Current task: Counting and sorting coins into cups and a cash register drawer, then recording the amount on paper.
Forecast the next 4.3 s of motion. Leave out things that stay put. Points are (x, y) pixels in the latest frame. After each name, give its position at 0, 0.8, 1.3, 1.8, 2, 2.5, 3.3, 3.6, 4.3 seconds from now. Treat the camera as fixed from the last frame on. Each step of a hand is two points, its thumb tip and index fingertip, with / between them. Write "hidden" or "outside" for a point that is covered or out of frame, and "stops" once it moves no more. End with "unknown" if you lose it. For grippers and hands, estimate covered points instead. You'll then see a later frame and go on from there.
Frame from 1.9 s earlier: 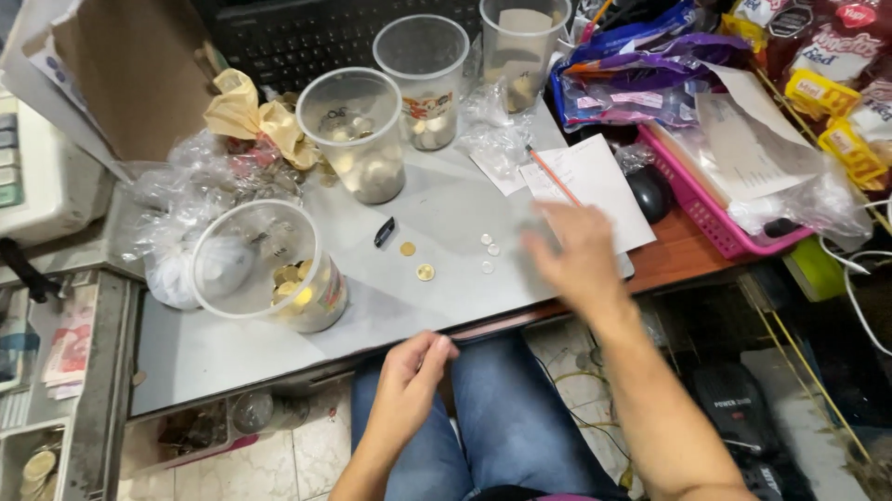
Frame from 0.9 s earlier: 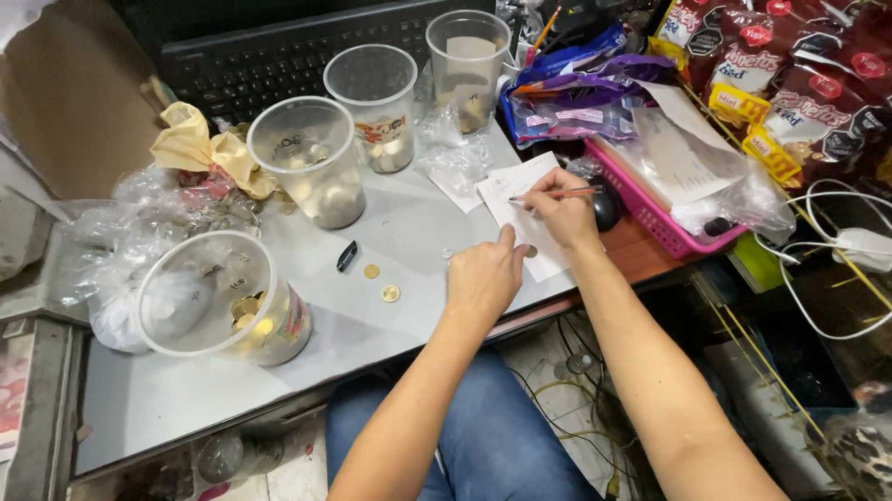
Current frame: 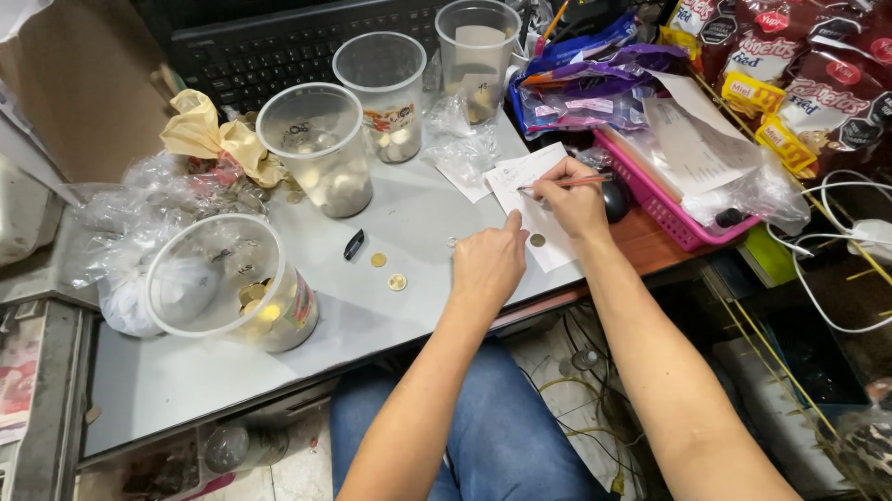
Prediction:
orange pen: (567, 184) (564, 184) (568, 186) (565, 184) (565, 185) (567, 185) (509, 206) stops
handful of coins: hidden hidden hidden hidden hidden hidden hidden (430, 271) (411, 393)
left hand: (522, 236)/(513, 220) (523, 237)/(513, 218) (523, 237)/(513, 219) (522, 237)/(512, 219) (522, 237)/(512, 219) (523, 238)/(512, 220) (435, 250)/(437, 224) (415, 348)/(443, 367) (416, 359)/(435, 369)
right hand: (535, 188)/(540, 185) (530, 191)/(536, 188) (536, 189)/(543, 193) (532, 187)/(538, 184) (531, 189)/(538, 186) (542, 189)/(546, 190) (526, 189)/(507, 176) (458, 303)/(450, 259) (427, 325)/(416, 284)

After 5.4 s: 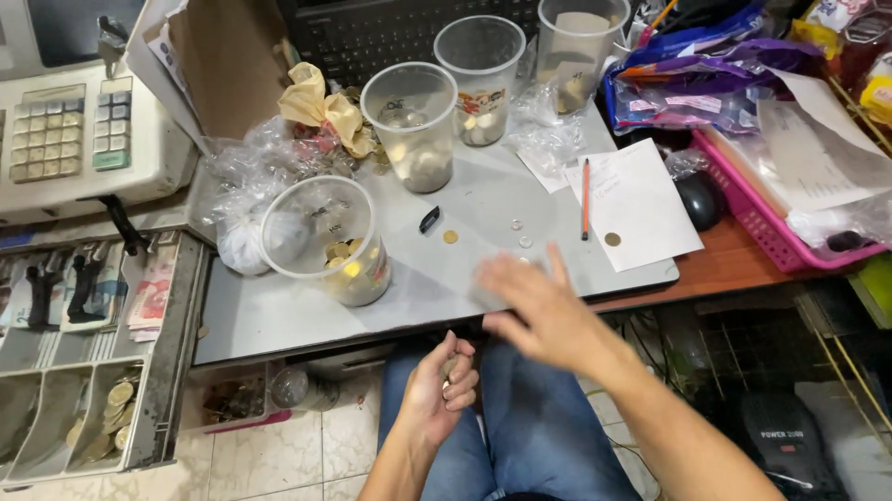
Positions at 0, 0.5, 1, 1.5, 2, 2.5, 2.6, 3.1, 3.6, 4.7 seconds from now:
handful of coins: (449, 379) (455, 380) (437, 374) (429, 373) (420, 371) (397, 359) (396, 361) (310, 325) hidden hidden
left hand: (451, 331)/(467, 349) (443, 343)/(464, 352) (410, 344)/(449, 349) (410, 338)/(461, 332) (397, 346)/(430, 335) (388, 364)/(391, 344) (389, 374)/(390, 350) (311, 337)/(299, 322) (319, 298)/(310, 298) (312, 299)/(308, 294)
right hand: (487, 323)/(475, 280) (520, 285)/(476, 265) (439, 393)/(435, 374) (472, 380)/(435, 372) (421, 378)/(418, 372) (403, 352)/(411, 352) (408, 349)/(408, 348) (499, 274)/(484, 255) (628, 20)/(618, 11) (467, 77)/(467, 87)

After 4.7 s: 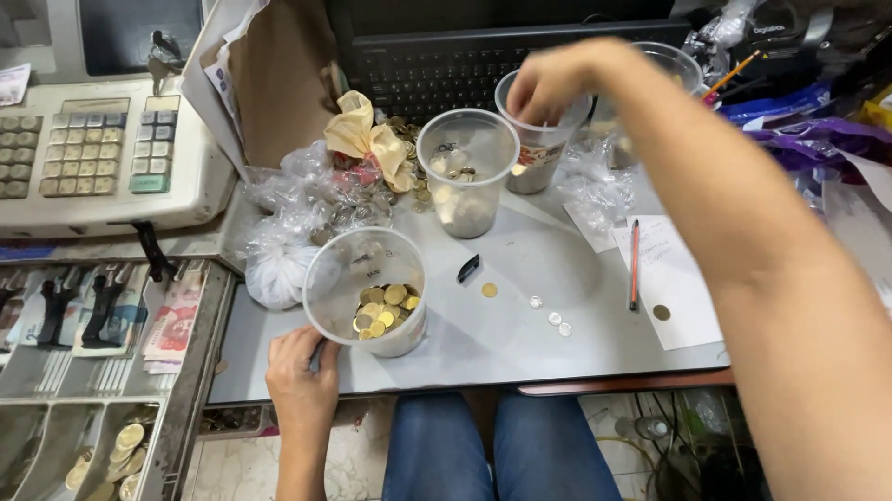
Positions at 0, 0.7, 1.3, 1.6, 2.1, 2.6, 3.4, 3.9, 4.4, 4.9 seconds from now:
orange pen: (634, 264) (634, 264) (634, 264) (634, 264) (634, 264) (634, 264) (635, 275) (803, 219) (643, 252) (623, 255)
clear plastic cup with paper label: (666, 77) (634, 102) stops
small white paper slip: (592, 228) (592, 228) (592, 228) (592, 228) (592, 228) (592, 228) (592, 228) (578, 250) (572, 260) (568, 259)
creased white paper note: hidden hidden (634, 107) (646, 83) (621, 129) stops
left hand: (335, 339)/(331, 333) (338, 337)/(333, 330) (310, 352)/(319, 331) (317, 344)/(322, 328) (319, 341)/(317, 350) (323, 342)/(321, 351) (390, 386)/(362, 377) (618, 328)/(581, 275) (588, 335)/(573, 293) (591, 339)/(575, 291)
right hand: (521, 126)/(519, 135) (626, 158)/(604, 140) (619, 74)/(618, 97) (661, 66)/(651, 59) (623, 203)/(601, 186) (656, 200)/(643, 197) (637, 249)/(638, 231) (767, 179)/(751, 188) (589, 252)/(594, 252) (574, 262)/(577, 260)

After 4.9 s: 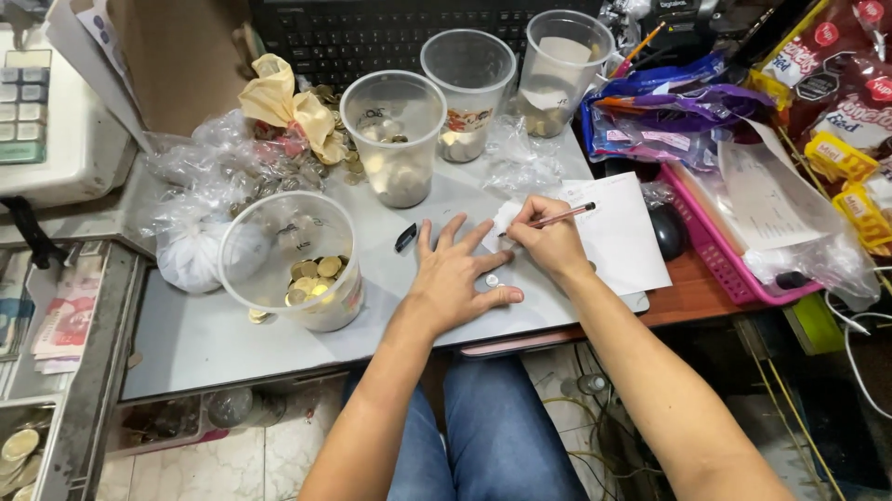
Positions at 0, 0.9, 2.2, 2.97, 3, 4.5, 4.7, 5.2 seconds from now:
orange pen: (552, 220) (556, 217) (497, 234) (488, 234) stops
clear plastic cup with marker writing: (396, 138) (396, 138) (396, 138) (430, 142) (439, 137) (478, 37) (407, 84) (395, 134)
left hand: (525, 300)/(510, 257) (526, 297)/(510, 258) (489, 267)/(479, 246) (469, 174)/(430, 184) (475, 173)/(434, 183) (482, 32)/(364, 26) (456, 89)/(315, 68) (444, 158)/(345, 113)
right hand: (509, 230)/(512, 228) (517, 226)/(517, 225) (522, 217)/(502, 200) (493, 220)/(523, 171) (491, 220)/(527, 162) (534, 4)/(547, 22) (515, 101)/(513, 99) (562, 160)/(561, 141)

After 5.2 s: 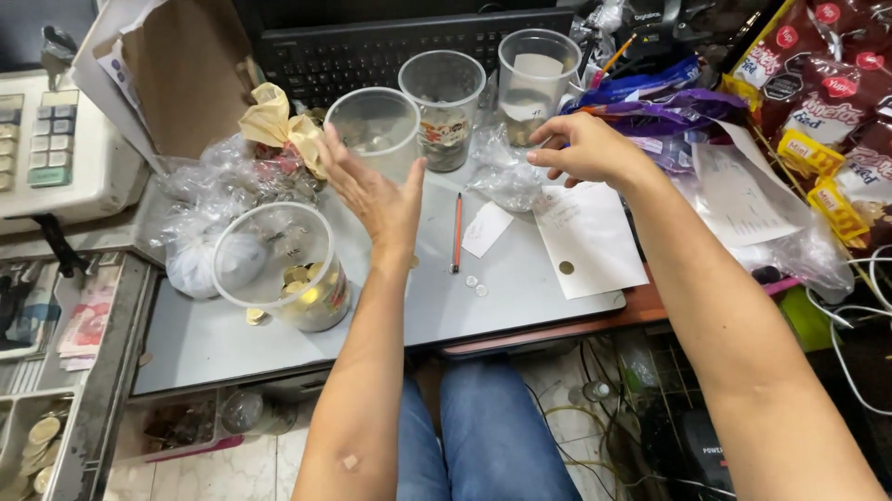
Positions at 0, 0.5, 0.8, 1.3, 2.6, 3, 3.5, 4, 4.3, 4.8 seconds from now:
orange pen: (457, 232) (457, 232) (457, 232) (457, 232) (457, 232) (459, 250) (480, 256) (485, 276) (489, 284) (484, 285)
creased white paper note: (524, 110) (524, 110) hidden hidden (446, 331) (451, 310) stops
left hand: (424, 163)/(326, 125) (474, 269)/(467, 244) (444, 259)/(436, 241) (447, 261)/(440, 244) (448, 342)/(452, 338) (481, 346)/(459, 315) (489, 352)/(452, 309) (473, 350)/(446, 312) stops
right hand: (532, 161)/(533, 143) (568, 45)/(567, 35) (520, 110)/(531, 101) (520, 120)/(525, 117) (442, 313)/(437, 311) (453, 228)/(450, 212) (449, 229)/(434, 241) (447, 277)/(455, 270) (454, 290)/(462, 287) (451, 290)/(457, 288)

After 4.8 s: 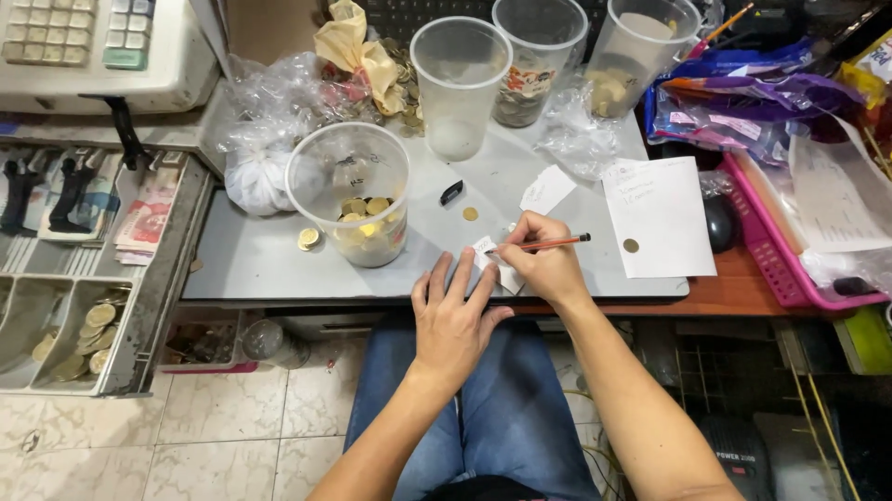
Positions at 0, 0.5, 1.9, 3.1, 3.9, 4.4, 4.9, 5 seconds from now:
orange pen: (541, 245) (545, 246) (557, 237) (545, 193) (525, 228) (531, 241) stops
left hand: (515, 310)/(494, 266) (514, 310)/(498, 270) (517, 305)/(497, 271) (503, 296)/(487, 269) stops
right hand: (500, 247)/(506, 246) (506, 250)/(509, 248) (520, 233)/(523, 230) (495, 261)/(491, 243) (505, 227)/(495, 218) (486, 249)/(489, 246) stops

